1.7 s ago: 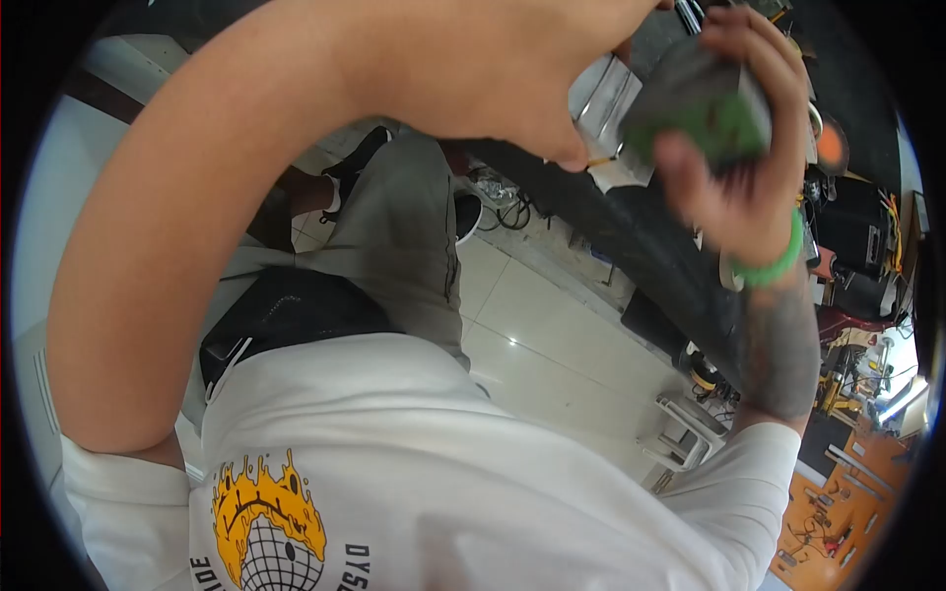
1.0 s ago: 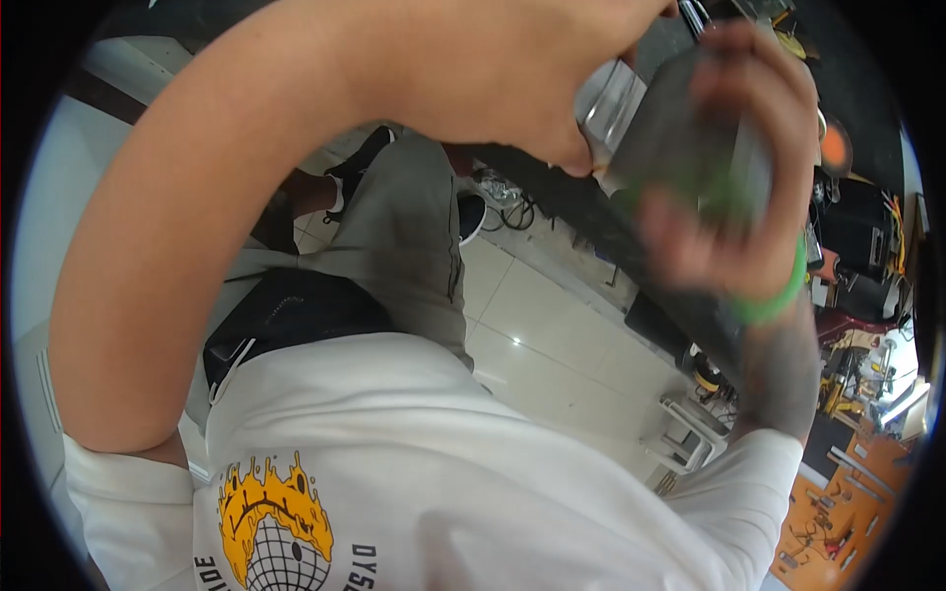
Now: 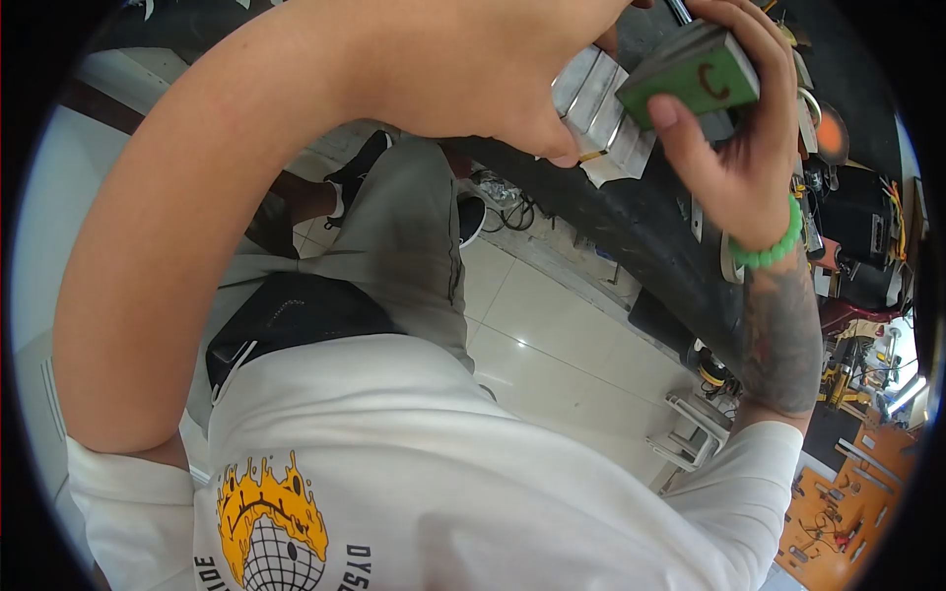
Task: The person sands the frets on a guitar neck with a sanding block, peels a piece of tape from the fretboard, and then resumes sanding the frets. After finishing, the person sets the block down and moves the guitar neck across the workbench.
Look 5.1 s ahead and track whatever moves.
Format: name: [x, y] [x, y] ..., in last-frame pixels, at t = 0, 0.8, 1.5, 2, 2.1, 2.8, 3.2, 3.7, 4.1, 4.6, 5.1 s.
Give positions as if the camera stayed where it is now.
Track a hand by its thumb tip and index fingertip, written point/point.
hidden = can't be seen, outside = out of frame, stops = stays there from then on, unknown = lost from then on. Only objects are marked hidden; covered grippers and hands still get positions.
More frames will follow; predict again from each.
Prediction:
green-ended sanding block: [687, 80] [686, 105] [681, 119] [704, 76] [687, 83] [672, 98] [674, 76] [658, 107] [654, 110] [684, 48] [646, 62]
taped guitar neck: [588, 98] [589, 90] [586, 90] [589, 100] [583, 97] [582, 99] [583, 101] [568, 88] [560, 98] [565, 98] [548, 102]
left hand: [575, 161]/[655, 5] [580, 163]/[660, 15] [574, 159]/[642, 15] [580, 167]/[646, 10] [570, 161]/[630, 9] [565, 158]/[602, 15] [569, 160]/[604, 6] [523, 172]/[610, 23] [535, 175]/[603, 36] [524, 140]/[517, 57] [531, 122]/[494, 63]
right hand: [637, 148]/[703, 28] [653, 96]/[707, 4] [657, 181]/[713, 40] [679, 111]/[716, 11] [634, 114]/[671, 10] [598, 157]/[623, 39] [626, 103]/[641, 0] [605, 155]/[639, 20] [601, 164]/[630, 28] [636, 106]/outside [614, 132]/outside

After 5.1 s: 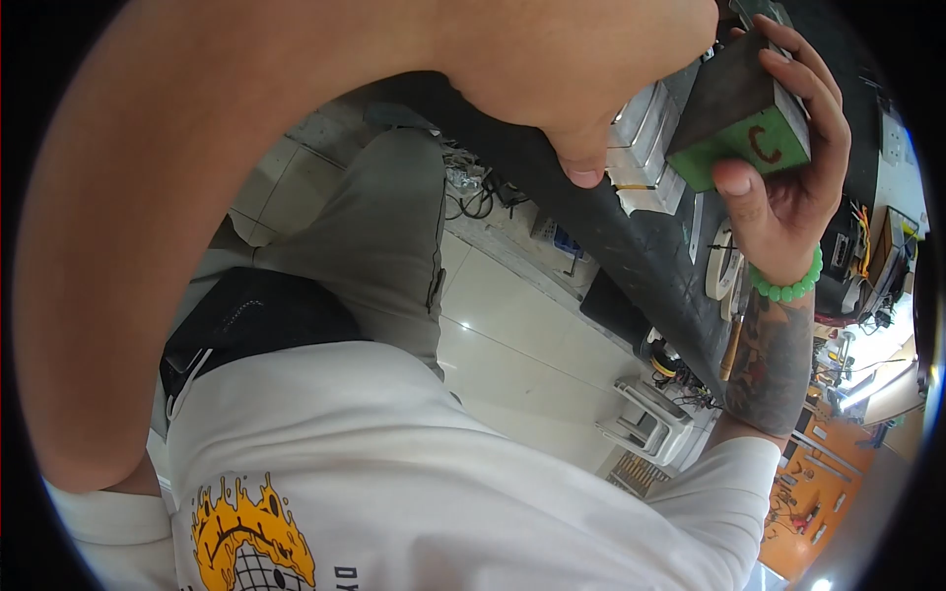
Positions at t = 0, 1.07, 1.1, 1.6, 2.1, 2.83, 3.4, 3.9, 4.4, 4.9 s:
green-ended sanding block: [736, 118] [736, 151] [729, 165] [735, 177] [746, 176] [748, 117] [732, 173] [752, 81] [744, 149] [721, 196]
left hand: [617, 151]/[577, 66] [597, 183]/[582, 84] [585, 193]/[571, 91] [610, 191]/[604, 102] [623, 196]/[631, 112] [641, 195]/[628, 93] [644, 189]/[608, 96] [612, 188]/[635, 72] [640, 223]/[647, 127] [598, 205]/[623, 112]
right hand: [687, 177]/[783, 45] [685, 214]/[804, 81] [684, 208]/[802, 77] [678, 241]/[808, 94] [619, 235]/[758, 103] [699, 148]/[775, 56] [650, 247]/[770, 135] [709, 93]/[775, 42] [659, 198]/[768, 60] [633, 272]/[732, 137]

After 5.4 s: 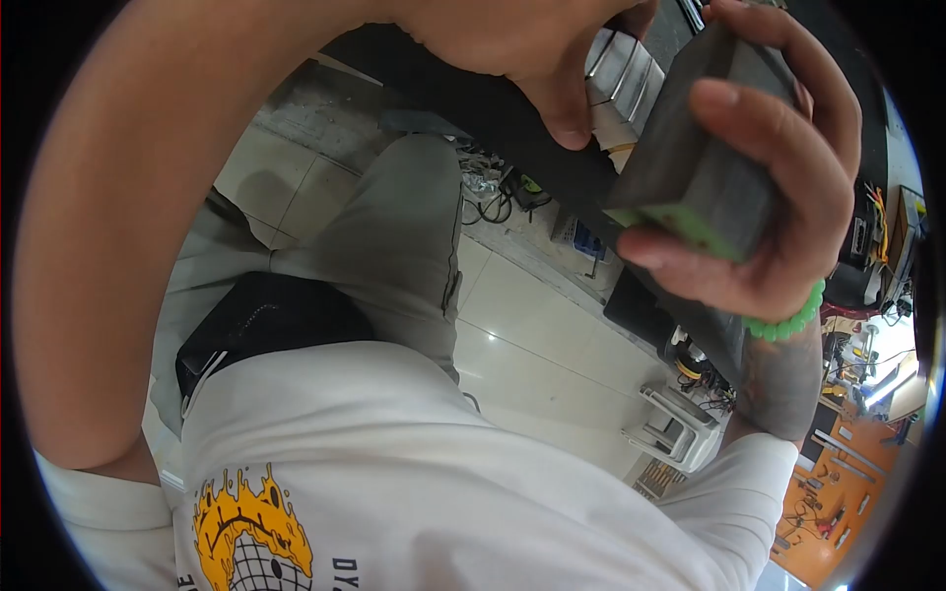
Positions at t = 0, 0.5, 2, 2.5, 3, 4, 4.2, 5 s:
green-ended sanding block: [701, 151] [723, 95] [723, 90] [728, 102] [715, 128] [671, 143] [680, 90] [699, 68]
taped guitar neck: [618, 80] [619, 80] [617, 84] [623, 76] [617, 76] [569, 72] [562, 70] [558, 58]
left hand: [587, 144]/[583, 66] [571, 147]/[558, 75] [576, 142]/[582, 72] [615, 129]/[637, 28] [585, 160]/[573, 58] [584, 163]/[617, 41] [546, 140]/[600, 20] [535, 128]/[576, 18]
right hand: [635, 234]/[735, 82] [670, 244]/[800, 60] [643, 168]/[741, 45] [627, 147]/[755, 36] [648, 151]/[757, 31] [614, 206]/[727, 65] [638, 110]/[701, 28] [731, 28]/outside

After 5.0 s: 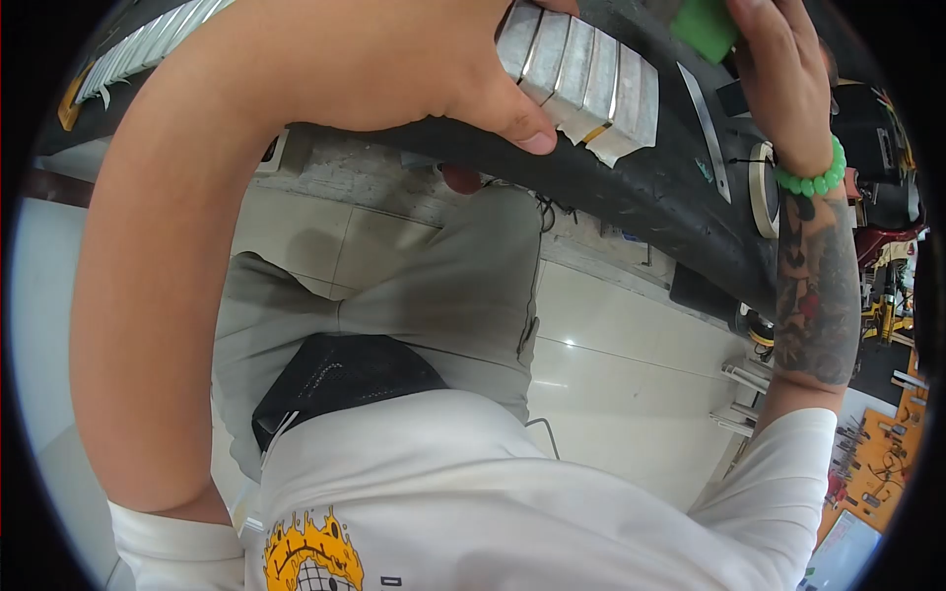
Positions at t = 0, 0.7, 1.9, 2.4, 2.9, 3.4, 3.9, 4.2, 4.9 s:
green-ended sanding block: [698, 21] [682, 107] [708, 21] [729, 46] [755, 110] [730, 168] [736, 50] [686, 36] [732, 41]
taped guitar neck: [544, 59] [541, 53] [571, 40] [584, 33] [571, 31] [546, 40] [568, 30] stops
left hand: [547, 152]/[545, 7] [546, 149]/[552, 15] [602, 155]/[610, 8] [610, 166]/[651, 18] [617, 175]/[640, 26] [492, 91]/[598, 9] [616, 160]/[621, 20] [603, 160]/[627, 24] [605, 160]/[634, 16]

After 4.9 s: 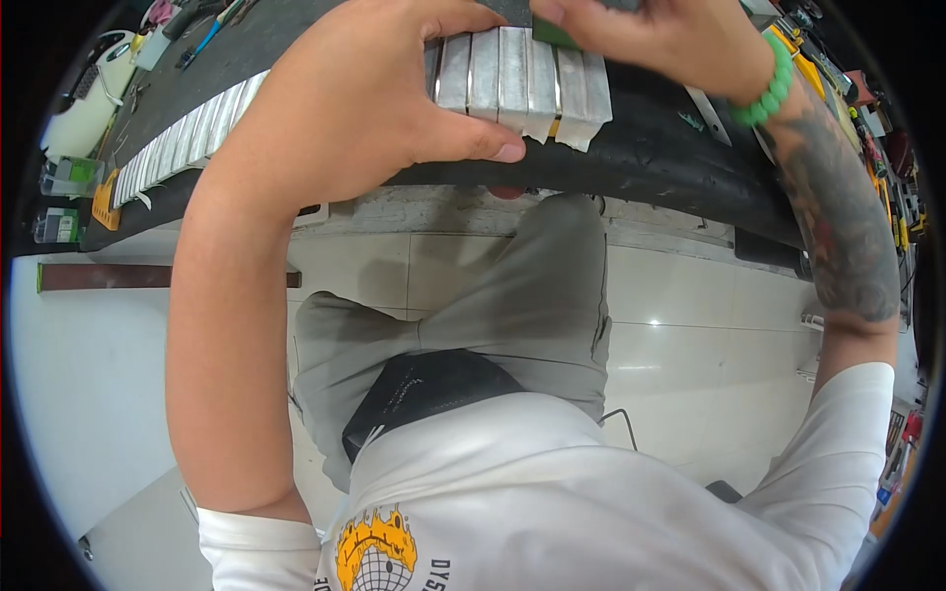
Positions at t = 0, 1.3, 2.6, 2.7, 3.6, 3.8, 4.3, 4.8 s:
green-ended sanding block: [559, 21] hidden outside outside [613, 41] outside [606, 7] [613, 28]
taped guitar neck: [455, 74] [465, 80] [381, 103] [390, 107] [374, 129] [382, 115] [462, 115] [469, 105]
left hand: [517, 162]/[506, 31] [527, 162]/[498, 23] [500, 134]/[507, 34] [500, 153]/[506, 53] [503, 176]/[516, 62] [495, 173]/[513, 50] [487, 177]/[509, 55] [504, 163]/[517, 57]

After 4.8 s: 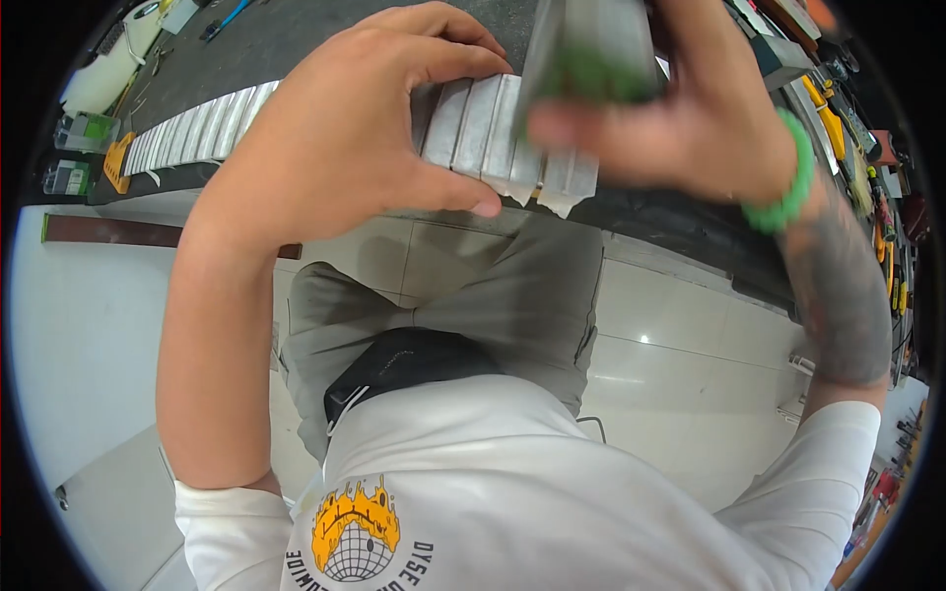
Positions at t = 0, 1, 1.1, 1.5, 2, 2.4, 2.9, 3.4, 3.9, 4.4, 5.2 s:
green-ended sanding block: [591, 59] [568, 81] [546, 107] [564, 101] [536, 125] [536, 62] [523, 72] [526, 153] [512, 79] [527, 102] [495, 170]
taped guitar neck: [443, 124] [455, 123] [449, 122] [447, 117] [432, 113] [423, 111] [419, 111] [409, 92] [409, 95] [399, 91] [382, 92]
left hand: [472, 183]/[497, 78] [474, 212]/[462, 67] [466, 206]/[452, 64] [459, 200]/[444, 65] [455, 200]/[458, 69] [458, 194]/[460, 70] [470, 190]/[503, 85] [418, 150]/[425, 57] [428, 157]/[440, 67] [420, 154]/[421, 63] [410, 113]/[410, 41]
right hand: [550, 130]/outside [534, 130]/[553, 10] [529, 168]/[545, 7] [529, 127]/outside [489, 121]/outside [500, 103]/outside [497, 113]/outside [481, 211]/[507, 49] [497, 119]/outside [489, 179]/[530, 14] [486, 227]/[528, 51]

